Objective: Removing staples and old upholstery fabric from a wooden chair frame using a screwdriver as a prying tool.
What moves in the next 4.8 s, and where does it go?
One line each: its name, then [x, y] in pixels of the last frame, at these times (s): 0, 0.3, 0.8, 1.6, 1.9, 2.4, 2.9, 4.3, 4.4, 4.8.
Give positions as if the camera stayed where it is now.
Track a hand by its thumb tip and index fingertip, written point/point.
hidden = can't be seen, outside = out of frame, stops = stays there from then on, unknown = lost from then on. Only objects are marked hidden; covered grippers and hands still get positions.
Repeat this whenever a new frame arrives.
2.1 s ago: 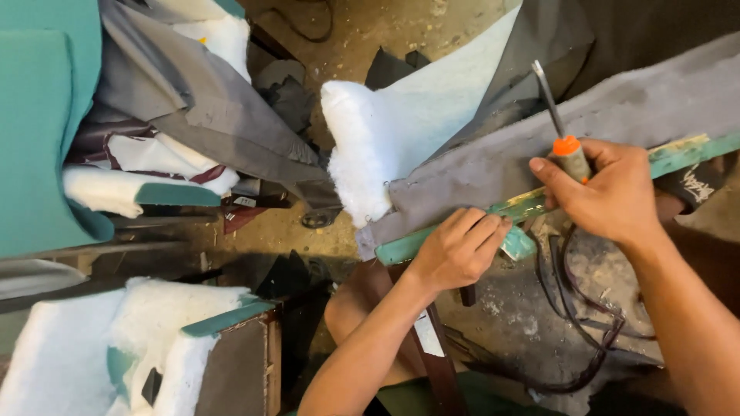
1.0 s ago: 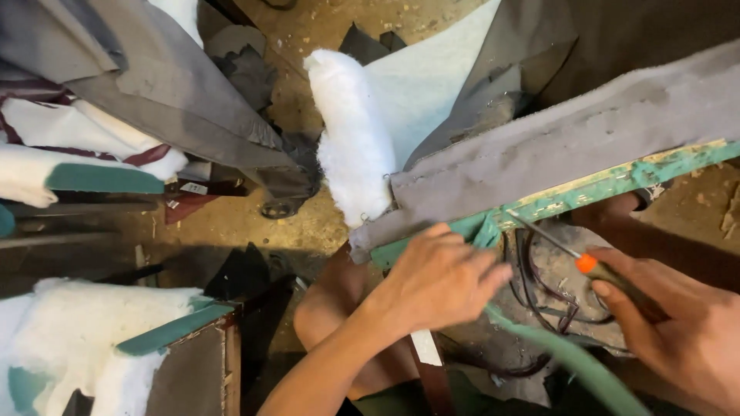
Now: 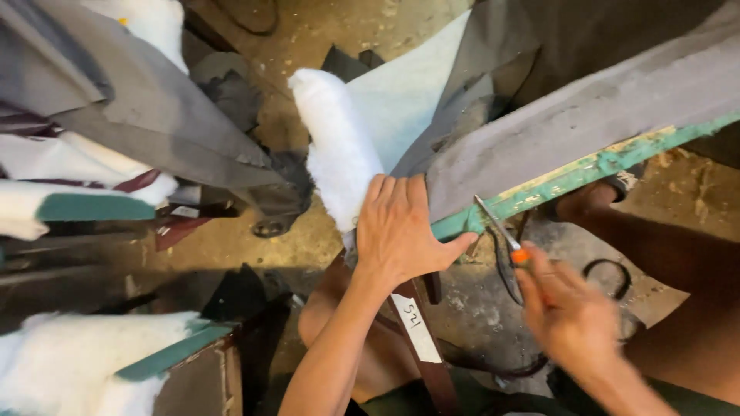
orange-collared screwdriver: [519, 255] [546, 260] [532, 261] [519, 257] [513, 256] [598, 326] [601, 257] [532, 254] [542, 252] [536, 245]
left hand: [478, 236]/[418, 196] [474, 232]/[417, 198] [471, 230]/[415, 208] [471, 235]/[422, 184] [474, 235]/[424, 184] [502, 233]/[475, 184] [539, 306]/[519, 241] [486, 230]/[422, 201] [486, 230]/[421, 198] [463, 185]/[426, 184]
right hand: [527, 280]/[532, 248] [552, 281]/[551, 246] [537, 282]/[539, 252] [526, 262]/[512, 263] [523, 249]/[493, 262] [615, 348]/[605, 307] [632, 288]/[618, 244] [542, 272]/[536, 247] [550, 271]/[542, 243] [547, 245]/[541, 279]

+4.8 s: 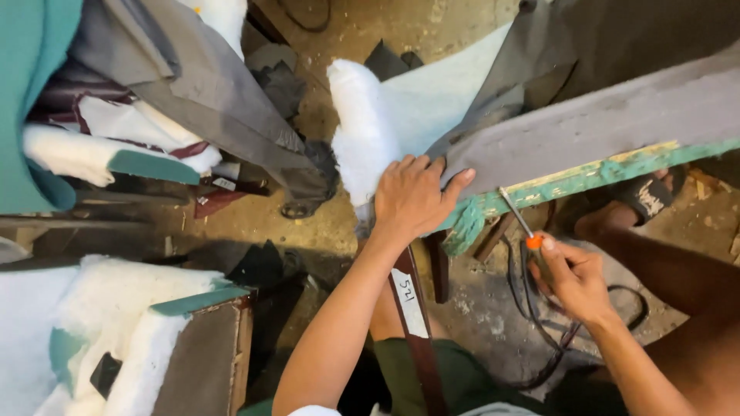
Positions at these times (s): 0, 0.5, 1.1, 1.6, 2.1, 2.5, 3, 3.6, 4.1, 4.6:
orange-collared screwdriver: [534, 242] [529, 251] [555, 238] [534, 248] [523, 244] [559, 247] [577, 232] [551, 243] [542, 242] [561, 243]
right hand: [544, 242]/[535, 274] [538, 264]/[529, 242] [565, 261]/[559, 223] [535, 262]/[541, 239] [532, 231]/[506, 246] [552, 271]/[558, 248] [585, 256]/[578, 219] [551, 257]/[558, 230] [536, 254]/[540, 233] [570, 263]/[572, 231]

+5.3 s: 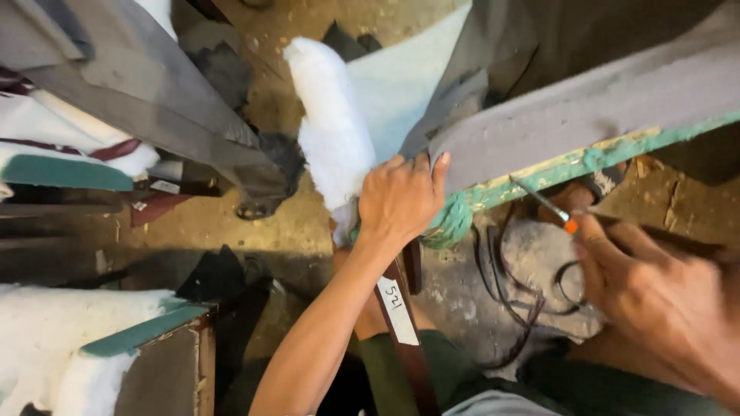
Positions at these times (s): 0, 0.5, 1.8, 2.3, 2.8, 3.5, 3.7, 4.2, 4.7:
orange-collared screwdriver: [571, 225] [522, 205] [580, 221] [557, 222] [566, 221] [575, 218] [571, 219] [549, 195] [586, 216]
left hand: [445, 154]/[420, 176] [447, 156]/[422, 168] [446, 152]/[421, 177] [445, 153]/[423, 156] [447, 151]/[426, 154] [444, 151]/[421, 179] [447, 151]/[422, 176] [445, 151]/[424, 157] [447, 151]/[422, 164]
right hand: [568, 309]/[579, 193] [518, 219]/[523, 198] [591, 233]/[582, 205] [560, 236]/[560, 217] [566, 230]/[567, 205] [580, 226]/[581, 209] [575, 225]/[579, 208] [556, 206]/[541, 208] [591, 230]/[599, 209]

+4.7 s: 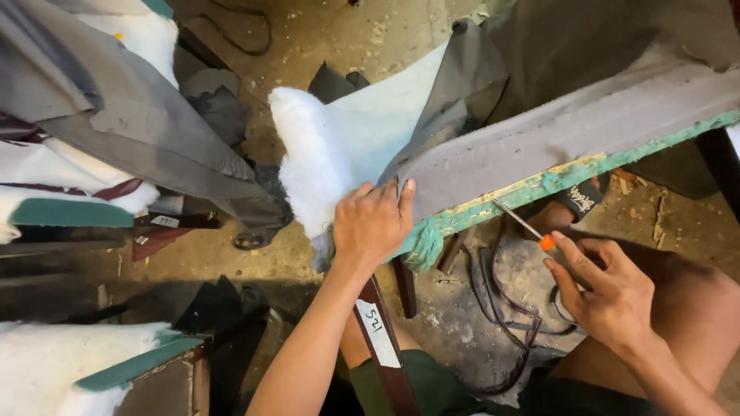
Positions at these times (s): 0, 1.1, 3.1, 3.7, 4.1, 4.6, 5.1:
orange-collared screwdriver: [547, 243] [515, 244] [549, 239] [561, 236] [555, 223] [541, 230] [549, 242]
left hand: [411, 186]/[393, 198] [411, 186]/[395, 186] [438, 178]/[444, 205] [428, 148]/[417, 182] [432, 145]/[420, 183] [434, 147]/[421, 194] [431, 147]/[419, 190]
right hand: [552, 256]/[556, 235] [530, 253]/[510, 239] [545, 246]/[546, 253] [564, 245]/[573, 229] [569, 238]/[564, 216] [540, 248]/[548, 225] [560, 254]/[562, 230]

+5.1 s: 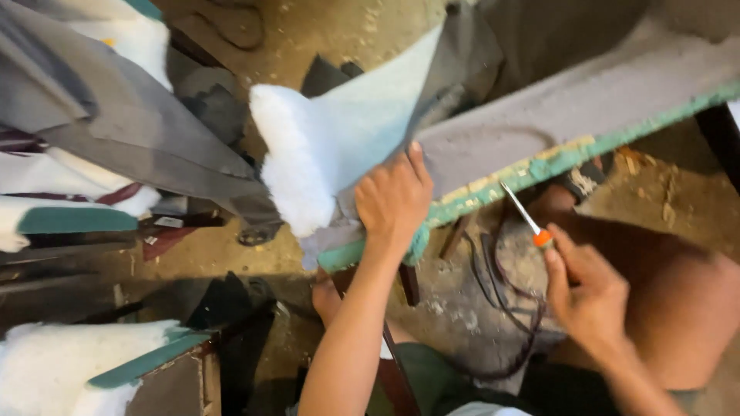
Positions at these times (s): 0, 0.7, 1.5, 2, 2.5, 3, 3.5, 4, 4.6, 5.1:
orange-collared screwdriver: [541, 238] [573, 208] [547, 225] [516, 234] [606, 229] [574, 208] [547, 221] [562, 212] [540, 225] [525, 225]
right hand: [553, 250]/[554, 225] [577, 241]/[590, 201] [540, 240]/[552, 220] [528, 239]/[518, 240] [622, 256]/[618, 220] [593, 234]/[584, 203] [557, 239]/[560, 210] [592, 240]/[570, 201] [543, 240]/[544, 219] [535, 229]/[508, 228]

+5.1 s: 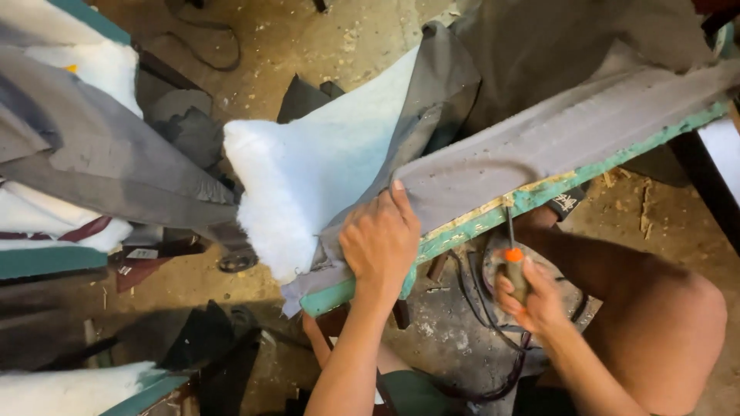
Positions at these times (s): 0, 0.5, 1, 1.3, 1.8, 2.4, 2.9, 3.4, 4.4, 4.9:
orange-collared screwdriver: [513, 254] [550, 333] [600, 343] [589, 255] [583, 240] [539, 267] [540, 264] [551, 262] [573, 258] [582, 242]
left hand: [397, 185]/[394, 221] [465, 205]/[466, 190] [532, 333]/[537, 327] [493, 285]/[484, 267] [463, 228]/[405, 171] [393, 195]/[373, 224] [384, 200]/[375, 212] [388, 192]/[377, 216] [376, 194]/[368, 211] [380, 188]/[366, 218]
right hand: [523, 258]/[496, 257] [561, 328]/[544, 358] [620, 360]/[607, 328] [623, 278]/[614, 242] [608, 265]/[597, 225] [548, 283]/[546, 263] [545, 284]/[547, 257] [560, 277]/[557, 248] [582, 275]/[595, 245] [596, 266]/[600, 233]

